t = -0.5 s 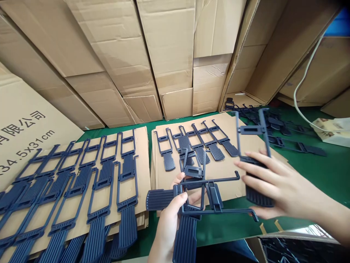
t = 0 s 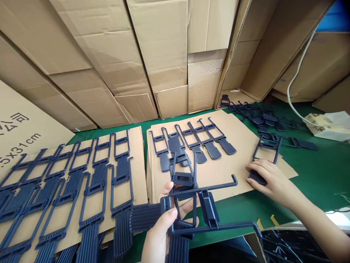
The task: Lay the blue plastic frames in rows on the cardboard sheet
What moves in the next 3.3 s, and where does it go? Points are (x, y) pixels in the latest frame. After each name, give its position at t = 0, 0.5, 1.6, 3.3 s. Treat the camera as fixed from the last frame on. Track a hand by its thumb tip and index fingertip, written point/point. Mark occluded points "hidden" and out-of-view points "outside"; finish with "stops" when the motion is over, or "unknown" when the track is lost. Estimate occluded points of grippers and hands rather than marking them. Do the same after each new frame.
blue plastic frame: (265, 156) (260, 151) (232, 133) (228, 128)
blue plastic frame: (185, 214) (179, 216) (177, 214) (187, 215)
blue plastic frame: (179, 164) (170, 165) (169, 164) (178, 167)
left hand: (177, 206)/(170, 186) (169, 209)/(162, 185) (167, 215)/(158, 189) (179, 215)/(168, 189)
right hand: (249, 178)/(247, 167) (261, 170)/(265, 157) (230, 138)/(228, 130) (225, 135)/(221, 128)

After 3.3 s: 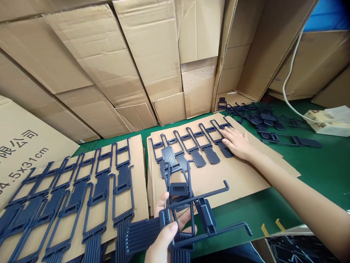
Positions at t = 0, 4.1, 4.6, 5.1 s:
blue plastic frame: (185, 223) (266, 175) (265, 168) (256, 159)
blue plastic frame: (175, 174) hidden hidden (198, 183)
blue plastic frame: (181, 216) hidden hidden (206, 224)
right hand: (223, 138)/(220, 131) (232, 145)/(230, 138) (239, 141)/(238, 131) (254, 166)/(266, 147)

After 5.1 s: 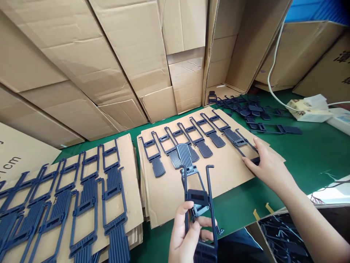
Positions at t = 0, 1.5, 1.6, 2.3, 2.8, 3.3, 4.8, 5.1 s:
blue plastic frame: (246, 150) (253, 153) stops
blue plastic frame: (192, 179) (279, 171) (269, 165) (240, 166) (234, 163) (234, 161) stops
blue plastic frame: (201, 219) (201, 235) (197, 231) (197, 229) (198, 230) (203, 211) (217, 190) (225, 180)
left hand: (195, 217)/(192, 203) (195, 257)/(186, 242) (194, 255)/(184, 237) (198, 253)/(193, 225) (196, 247)/(196, 218) (199, 212)/(193, 187) (220, 206)/(206, 173) (219, 202)/(221, 186)
right hand: (244, 156)/(254, 137) (337, 181)/(328, 177) (317, 189)/(314, 185) (270, 196)/(266, 195) (253, 191)/(248, 183) (252, 187)/(258, 173) (239, 224)/(230, 226) (246, 218)/(249, 231)

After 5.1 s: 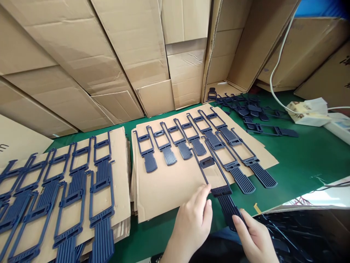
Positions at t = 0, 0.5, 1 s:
left hand: (207, 201)/(211, 186) (207, 207)/(213, 190) (207, 209)/(212, 192)
right hand: (232, 218)/(234, 230) (232, 209)/(236, 222) (230, 202)/(231, 217)

